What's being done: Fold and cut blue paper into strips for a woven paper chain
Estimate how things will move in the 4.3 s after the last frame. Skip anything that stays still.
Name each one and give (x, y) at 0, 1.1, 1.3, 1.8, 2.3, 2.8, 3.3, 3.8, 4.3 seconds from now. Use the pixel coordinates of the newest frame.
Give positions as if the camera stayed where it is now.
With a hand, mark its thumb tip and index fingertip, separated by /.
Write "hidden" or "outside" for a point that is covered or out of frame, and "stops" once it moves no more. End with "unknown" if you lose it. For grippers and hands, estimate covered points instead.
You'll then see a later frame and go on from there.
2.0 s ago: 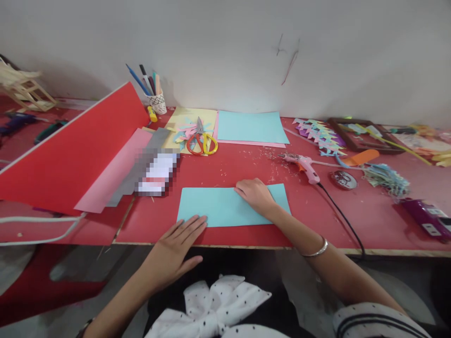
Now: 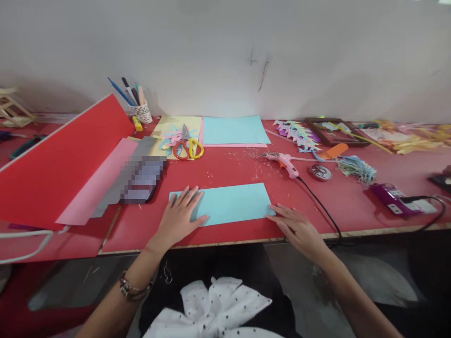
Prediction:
light blue folded paper sheet: (220, 204) (225, 212) (218, 211) (213, 210) (214, 214) (242, 205) (223, 213) (220, 211) (202, 215)
left hand: (205, 214)/(201, 193) (237, 194)/(222, 205) (223, 194)/(211, 201) (216, 191)/(206, 200) (217, 182)/(212, 192) (156, 168)/(158, 180) (214, 194)/(211, 200) (210, 191)/(205, 202) (190, 194)/(185, 204)
right hand: (277, 221)/(263, 217) (242, 189)/(243, 200) (258, 185)/(256, 197) (247, 187)/(243, 188) (238, 187)/(243, 198) (271, 181)/(274, 192) (234, 191)/(231, 197) (251, 188)/(248, 196) (273, 176)/(264, 179)

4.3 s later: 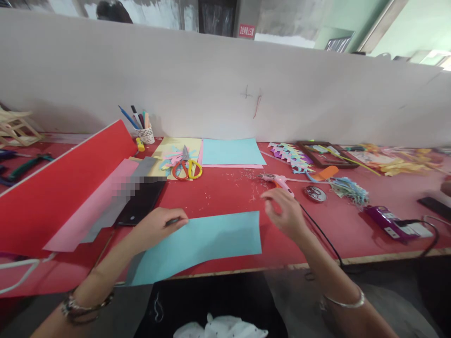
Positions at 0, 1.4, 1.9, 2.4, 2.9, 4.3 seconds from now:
light blue folded paper sheet: (199, 241) (225, 237) (222, 251) (220, 247) (211, 231) (215, 240)
left hand: (187, 219)/(182, 229) (188, 266)/(197, 228) (180, 281)/(192, 243) (177, 289)/(190, 249) (177, 231)/(175, 230) (198, 236)/(213, 229)
right hand: (268, 201)/(260, 203) (237, 235)/(232, 218) (245, 280)/(232, 243) (250, 262)/(241, 252) (250, 232)/(255, 238) (242, 215)/(248, 222)

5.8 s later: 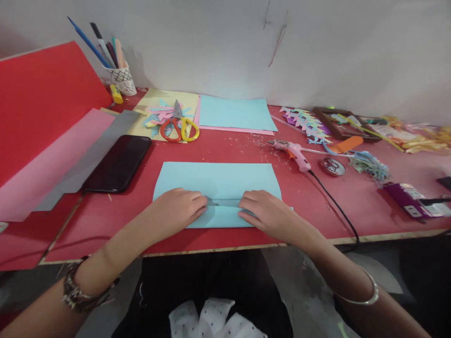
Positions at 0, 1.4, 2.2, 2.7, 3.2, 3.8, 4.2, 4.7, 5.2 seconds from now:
left hand: (204, 207)/(197, 212) (197, 195)/(191, 203) (165, 200)/(177, 198) (229, 260)/(241, 219) (199, 267)/(220, 222) (198, 261)/(220, 223) (196, 252)/(220, 223) (198, 252)/(220, 225) unknown
right hand: (238, 214)/(243, 216) (242, 196)/(244, 206) (241, 197)/(243, 204) (240, 195)/(242, 204) (244, 199)/(248, 203) (257, 197)/(260, 203) (257, 196)/(260, 202) (260, 197)/(263, 202) (271, 196)/(273, 202)

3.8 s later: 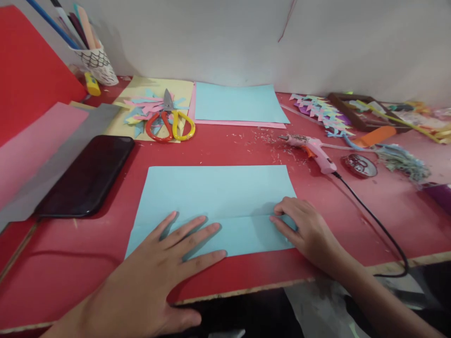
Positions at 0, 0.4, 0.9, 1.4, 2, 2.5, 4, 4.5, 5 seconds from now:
light blue folded paper sheet: (218, 209) (216, 211) (215, 210) (215, 212) (222, 208) (223, 211) (232, 239) (213, 223) (222, 217)
left hand: (196, 314)/(225, 256) (194, 296)/(225, 256) (196, 297)/(225, 257) unknown
right hand: (273, 215)/(277, 222) (273, 213)/(276, 220) (276, 213)/(280, 220) (290, 210)/(292, 218) (291, 210)/(291, 219) (290, 212)/(291, 220) (280, 234)/(278, 247) (345, 216)/(339, 231) (246, 235)/(247, 239)

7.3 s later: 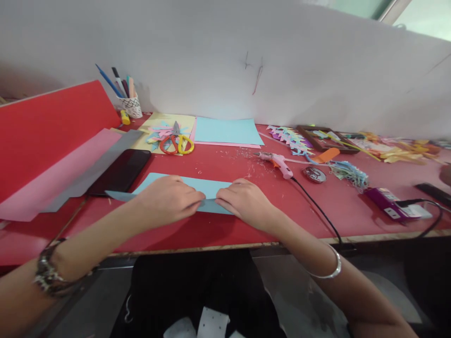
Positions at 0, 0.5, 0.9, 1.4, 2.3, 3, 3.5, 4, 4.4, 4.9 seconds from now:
light blue folded paper sheet: (197, 195) (209, 201) (219, 204) (215, 205) (213, 201) (203, 197) (198, 194) (193, 191) (202, 186) (211, 179)
left hand: (198, 199)/(194, 204) (169, 190)/(160, 200) (188, 197)/(195, 188) (203, 254)/(217, 217) (177, 241)/(189, 212) (192, 193)/(181, 203) unknown
right hand: (213, 200)/(221, 205) (244, 198)/(248, 206) (240, 202)/(243, 207) (219, 246)/(216, 215) (250, 226)/(245, 209) (211, 185)/(216, 197) (275, 170)/(274, 183) (203, 176)/(213, 184) (213, 163)/(224, 177) (225, 160)/(233, 173)

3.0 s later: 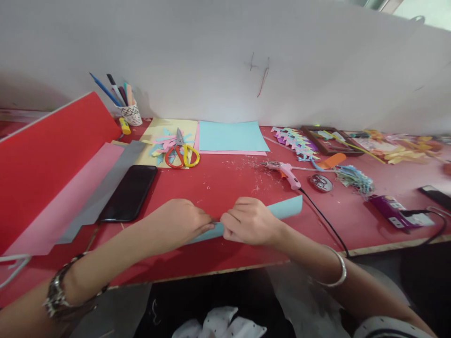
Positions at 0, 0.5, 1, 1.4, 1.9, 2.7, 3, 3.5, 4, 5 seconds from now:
light blue folded paper sheet: (219, 228) (215, 226) (210, 225) (221, 225) (228, 215) (208, 221) (216, 178) (220, 208) (220, 209) (197, 219)
right hand: (228, 218)/(232, 228) (290, 199)/(289, 211) (218, 207)/(227, 212) (229, 198)/(240, 209) (241, 194)/(248, 203) (283, 201)/(281, 216) (306, 184)/(299, 196) (220, 229)/(218, 209) (216, 211)/(216, 218) (234, 215)/(233, 211)

